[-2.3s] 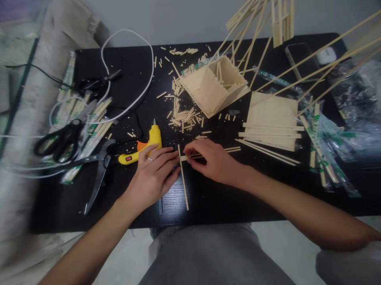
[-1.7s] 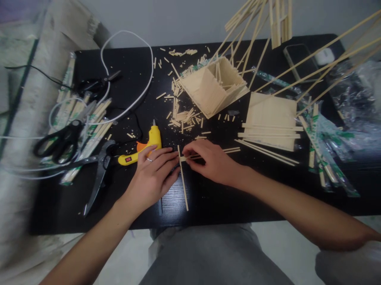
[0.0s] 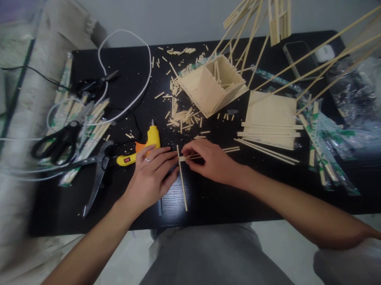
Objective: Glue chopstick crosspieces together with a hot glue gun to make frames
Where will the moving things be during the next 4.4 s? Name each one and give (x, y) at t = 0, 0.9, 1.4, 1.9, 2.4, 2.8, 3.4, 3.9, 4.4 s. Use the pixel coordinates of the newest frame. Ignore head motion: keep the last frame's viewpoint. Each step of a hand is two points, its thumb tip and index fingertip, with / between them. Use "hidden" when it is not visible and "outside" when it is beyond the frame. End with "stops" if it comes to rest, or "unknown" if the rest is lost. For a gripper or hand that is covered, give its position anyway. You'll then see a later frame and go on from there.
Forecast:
joined pair of wooden chopsticks: (210, 154) (210, 154) (210, 154) (209, 154) (209, 158) (218, 167) (220, 164) (227, 161) (214, 154)
left hand: (177, 168)/(181, 161) (177, 167)/(181, 162) (177, 167)/(181, 162) (177, 166)/(180, 161) (174, 165)/(176, 165) (173, 165)/(176, 165) (196, 176)/(199, 167) (203, 166)/(205, 163) (196, 143)/(195, 143)
right hand: (187, 159)/(184, 157) (187, 158)/(185, 157) (187, 158)/(184, 157) (187, 159)/(183, 158) (206, 159)/(202, 156) (218, 167)/(219, 171) (220, 169)/(221, 165) (246, 166)/(245, 158) (248, 160)/(250, 159)

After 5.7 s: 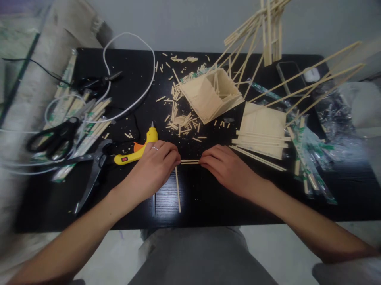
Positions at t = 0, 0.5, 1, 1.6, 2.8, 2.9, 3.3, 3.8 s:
left hand: (181, 159)/(179, 161) (179, 163)/(178, 165) (174, 166)/(177, 167) (176, 168)/(178, 165) (175, 168)/(180, 165) (174, 169)/(179, 169) stops
right hand: (202, 164)/(200, 165) (195, 164)/(191, 164) (192, 166)/(185, 165) (189, 163)/(184, 166) stops

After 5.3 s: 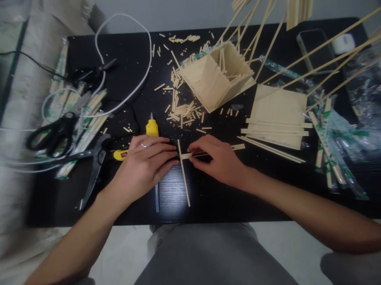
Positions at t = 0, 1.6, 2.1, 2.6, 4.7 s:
yellow hot glue gun: (149, 135) hidden hidden (156, 156) (153, 158)

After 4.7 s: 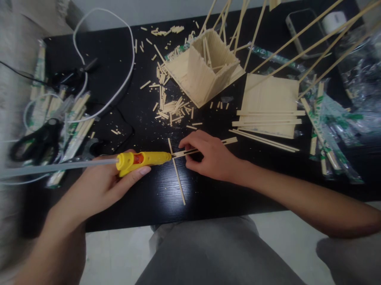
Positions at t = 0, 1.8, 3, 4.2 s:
yellow hot glue gun: (142, 160) (152, 157) (141, 162) (142, 161)
left hand: (144, 168)/(137, 175) (155, 165)/(146, 170) (143, 170)/(141, 170) (145, 169)/(140, 173)

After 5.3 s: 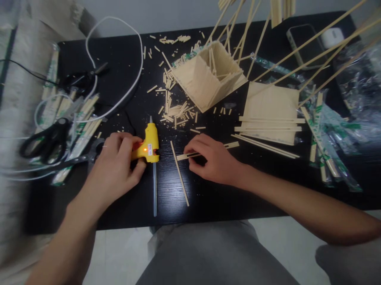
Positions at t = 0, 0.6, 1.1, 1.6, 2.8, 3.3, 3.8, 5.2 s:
yellow hot glue gun: (149, 146) (159, 140) (152, 142) stops
left hand: (141, 158)/(141, 141) (168, 168)/(171, 161) (177, 171)/(175, 152) (178, 172)/(176, 152) (179, 172)/(178, 155) (179, 172)/(181, 153) (175, 172)/(179, 163) (174, 172)/(179, 163)

